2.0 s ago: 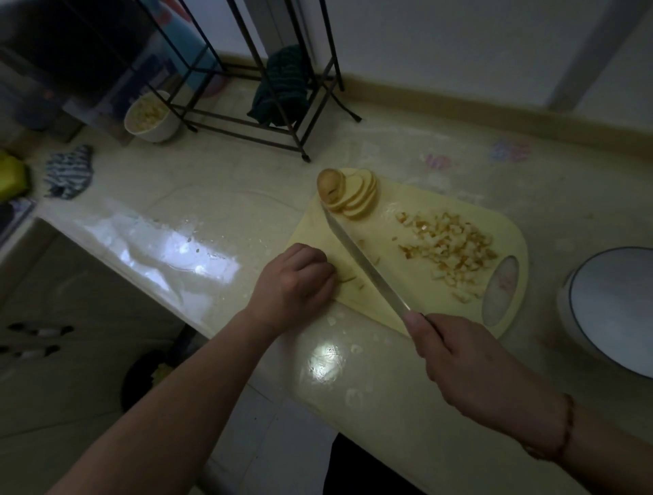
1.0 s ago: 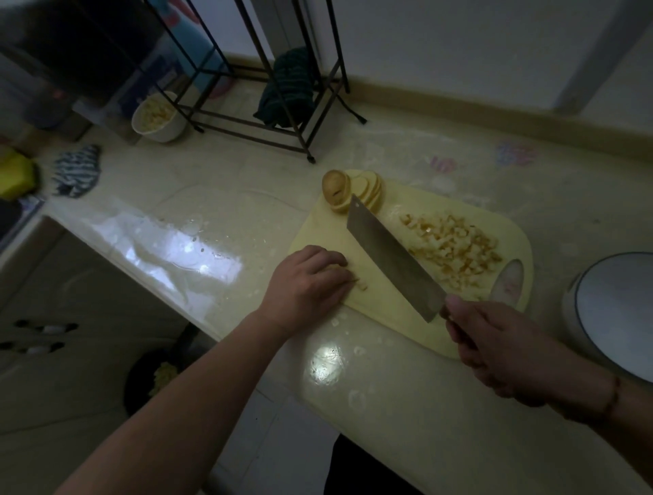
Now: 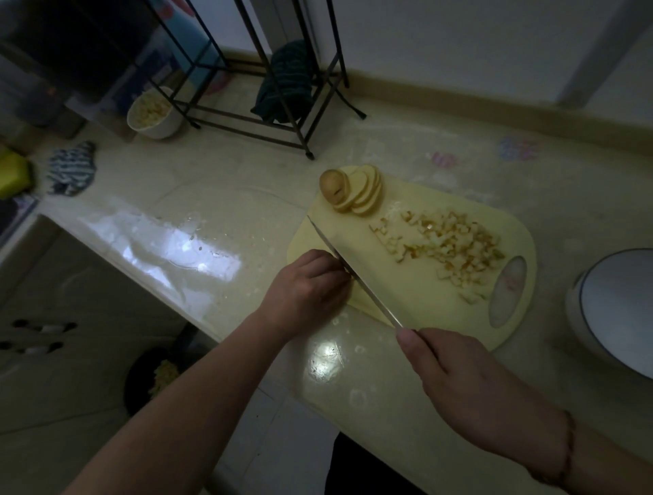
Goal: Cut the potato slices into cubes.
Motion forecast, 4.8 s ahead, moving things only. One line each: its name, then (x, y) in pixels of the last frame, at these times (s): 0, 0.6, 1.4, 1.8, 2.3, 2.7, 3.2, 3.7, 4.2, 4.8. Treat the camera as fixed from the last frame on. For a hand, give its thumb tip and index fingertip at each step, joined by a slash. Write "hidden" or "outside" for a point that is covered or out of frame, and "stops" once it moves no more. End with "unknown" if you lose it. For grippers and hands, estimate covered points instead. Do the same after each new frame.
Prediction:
steel cleaver: (357, 278) (373, 266) (356, 279) (352, 282) (365, 271) (364, 265) (351, 264) (355, 265) (356, 269) (348, 260)
left hand: (347, 277)/(345, 274) (346, 275)/(343, 274) (331, 277)/(328, 274) (340, 275)/(340, 274) (340, 274)/(337, 274) (337, 277)/(332, 270) (333, 275)/(333, 273) (341, 271)/(341, 268) (351, 274)/(354, 266) (326, 274)/(323, 272)
right hand: (405, 331)/(421, 370) (416, 304)/(430, 349) (402, 328)/(423, 368) (399, 337)/(419, 373) (413, 306)/(428, 350) (406, 301)/(428, 345) (395, 313)/(414, 347) (403, 314)/(422, 350) (399, 319)/(421, 356) (393, 306)/(414, 346)

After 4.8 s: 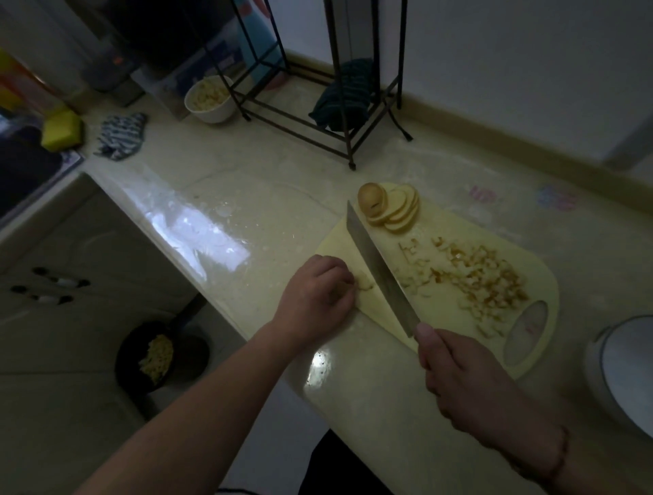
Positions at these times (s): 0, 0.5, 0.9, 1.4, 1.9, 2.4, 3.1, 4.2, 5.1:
steel cleaver: (382, 272) (378, 274) (385, 272) (368, 284) (372, 274) (461, 305) (473, 291) (424, 286) (447, 297)
left hand: (351, 282)/(348, 279) (364, 284)/(360, 276) (358, 284)/(354, 282) (361, 288)/(364, 285) (361, 284)/(360, 284) (396, 284)/(399, 277) (416, 253)/(415, 235) (513, 322)/(499, 311) (401, 219)/(423, 178)
right hand: (420, 324)/(430, 367) (409, 320)/(419, 362) (417, 318)/(433, 364) (410, 332)/(423, 372) (404, 317)/(422, 359) (509, 362)/(514, 413) (503, 350)/(496, 401) (469, 357)/(488, 335) (464, 352)/(501, 313)

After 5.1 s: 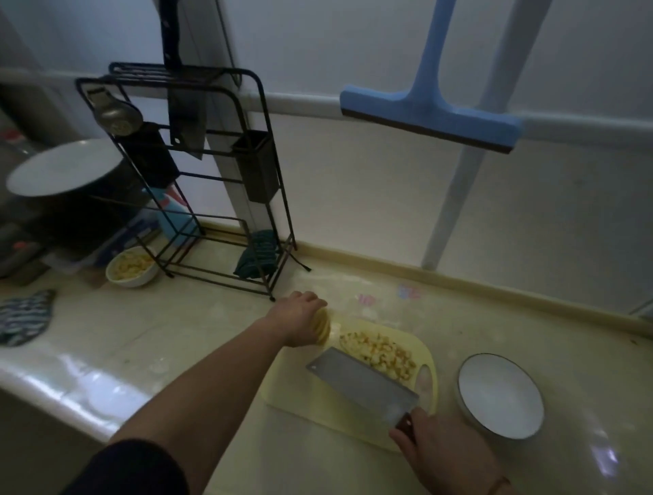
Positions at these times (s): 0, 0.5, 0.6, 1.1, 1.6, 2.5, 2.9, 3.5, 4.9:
steel cleaver: (364, 386) (360, 384) (361, 386) (362, 388) (363, 389) (385, 396) (358, 381) (326, 376) (322, 373)
large potato slices: (323, 330) hidden hidden hidden hidden (298, 313) (313, 383) (315, 388) (315, 391)
left hand: (319, 334)/(326, 299) (321, 347)/(334, 318) (322, 346)/(335, 318) (343, 333)/(340, 323) (351, 311)/(353, 307) (289, 309)/(283, 294) (307, 384)/(300, 362) (326, 402)/(313, 380) (319, 395)/(313, 377)
right hand: (385, 423)/(399, 384) (398, 431)/(400, 398) (384, 419)/(400, 397) (388, 424)/(404, 414) (399, 437)/(404, 418) (416, 428)/(433, 457) (393, 404)/(410, 441) (357, 396)/(384, 429) (355, 389)/(383, 424)

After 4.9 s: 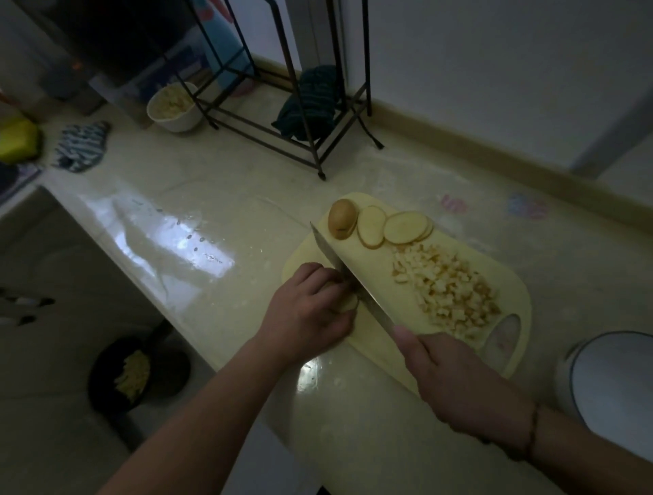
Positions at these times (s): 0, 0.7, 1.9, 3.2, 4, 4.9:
steel cleaver: (355, 283) (345, 289) (352, 294) (344, 307) (341, 287) (322, 288)
large potato slices: (346, 300) (336, 298) (337, 299) (334, 310) (332, 310) (328, 312)
left hand: (350, 306)/(347, 283) (351, 304)/(345, 284) (347, 303)/(341, 285) (341, 307)/(336, 296) (343, 306)/(334, 298) (337, 308)/(333, 304)
right hand: (397, 319)/(424, 374) (384, 342)/(397, 382) (391, 346)/(415, 396) (383, 366)/(409, 411) (377, 330)/(404, 383) (358, 334)/(390, 385)

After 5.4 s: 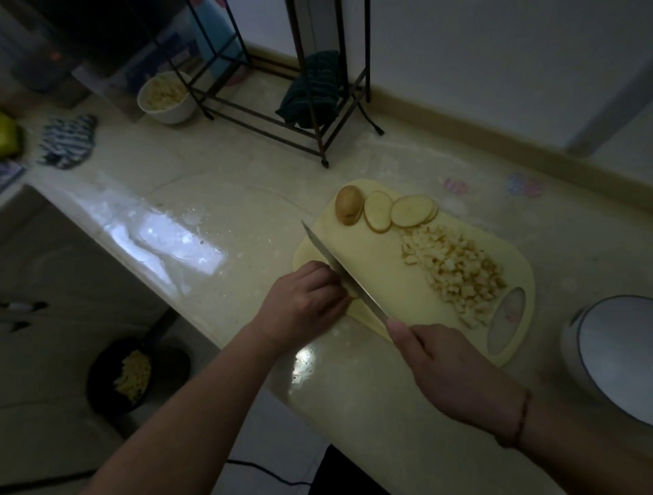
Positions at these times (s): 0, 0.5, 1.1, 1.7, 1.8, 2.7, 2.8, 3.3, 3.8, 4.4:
steel cleaver: (346, 276) (345, 284) (339, 279) (344, 279) (355, 290) (345, 298) (335, 277) (358, 289) (374, 302) (406, 269)
large potato slices: (350, 296) (348, 295) (349, 300) (354, 288) (354, 288) (354, 288) (354, 288) (354, 288) (355, 282) (357, 276)
left hand: (347, 291)/(342, 290) (345, 293)/(339, 291) (345, 292)/(342, 290) (338, 278)/(326, 274) (358, 288)/(343, 278) (353, 242)/(342, 243) (264, 182)/(275, 194) (324, 258)/(314, 241) (372, 269)/(354, 272) (349, 309)/(361, 241)
right hand: (390, 320)/(423, 365) (390, 336)/(424, 378) (379, 321)/(410, 369) (383, 321)/(411, 364) (380, 323)/(409, 364) (372, 329)/(404, 374) (377, 323)/(409, 371) (411, 329)/(437, 374) (384, 339)/(411, 346) (458, 322)/(472, 369)

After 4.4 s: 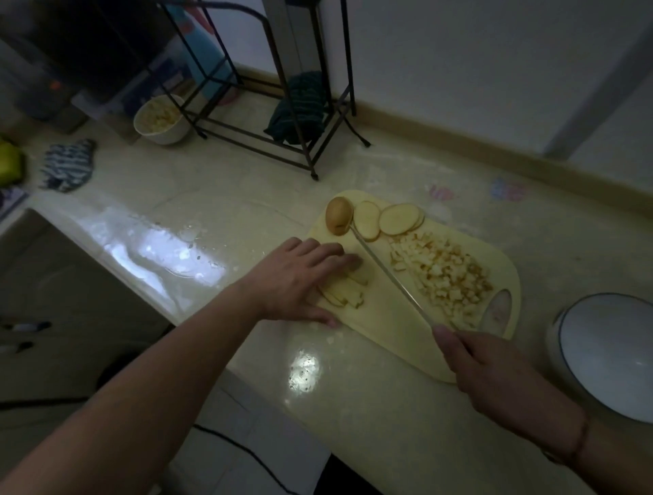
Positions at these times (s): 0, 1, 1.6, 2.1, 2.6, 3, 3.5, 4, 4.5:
steel cleaver: (392, 277) (371, 274) (371, 275) (372, 274) (375, 274) (378, 273) (378, 273) (366, 281) (368, 275)
left hand: (341, 317)/(351, 251) (337, 296)/(317, 265) (324, 278)/(326, 275) (331, 280)/(337, 269) (338, 257)/(333, 254) (332, 258)/(334, 257) (344, 269)/(337, 263) (348, 301)/(338, 260) (358, 294)/(337, 257)
right hand: (441, 326)/(459, 371) (414, 318)/(442, 362) (413, 320)/(441, 364) (415, 319)/(442, 362) (419, 319)/(443, 360) (419, 317)/(444, 357) (420, 317)/(441, 356) (401, 326)/(422, 374) (402, 317)/(426, 360)

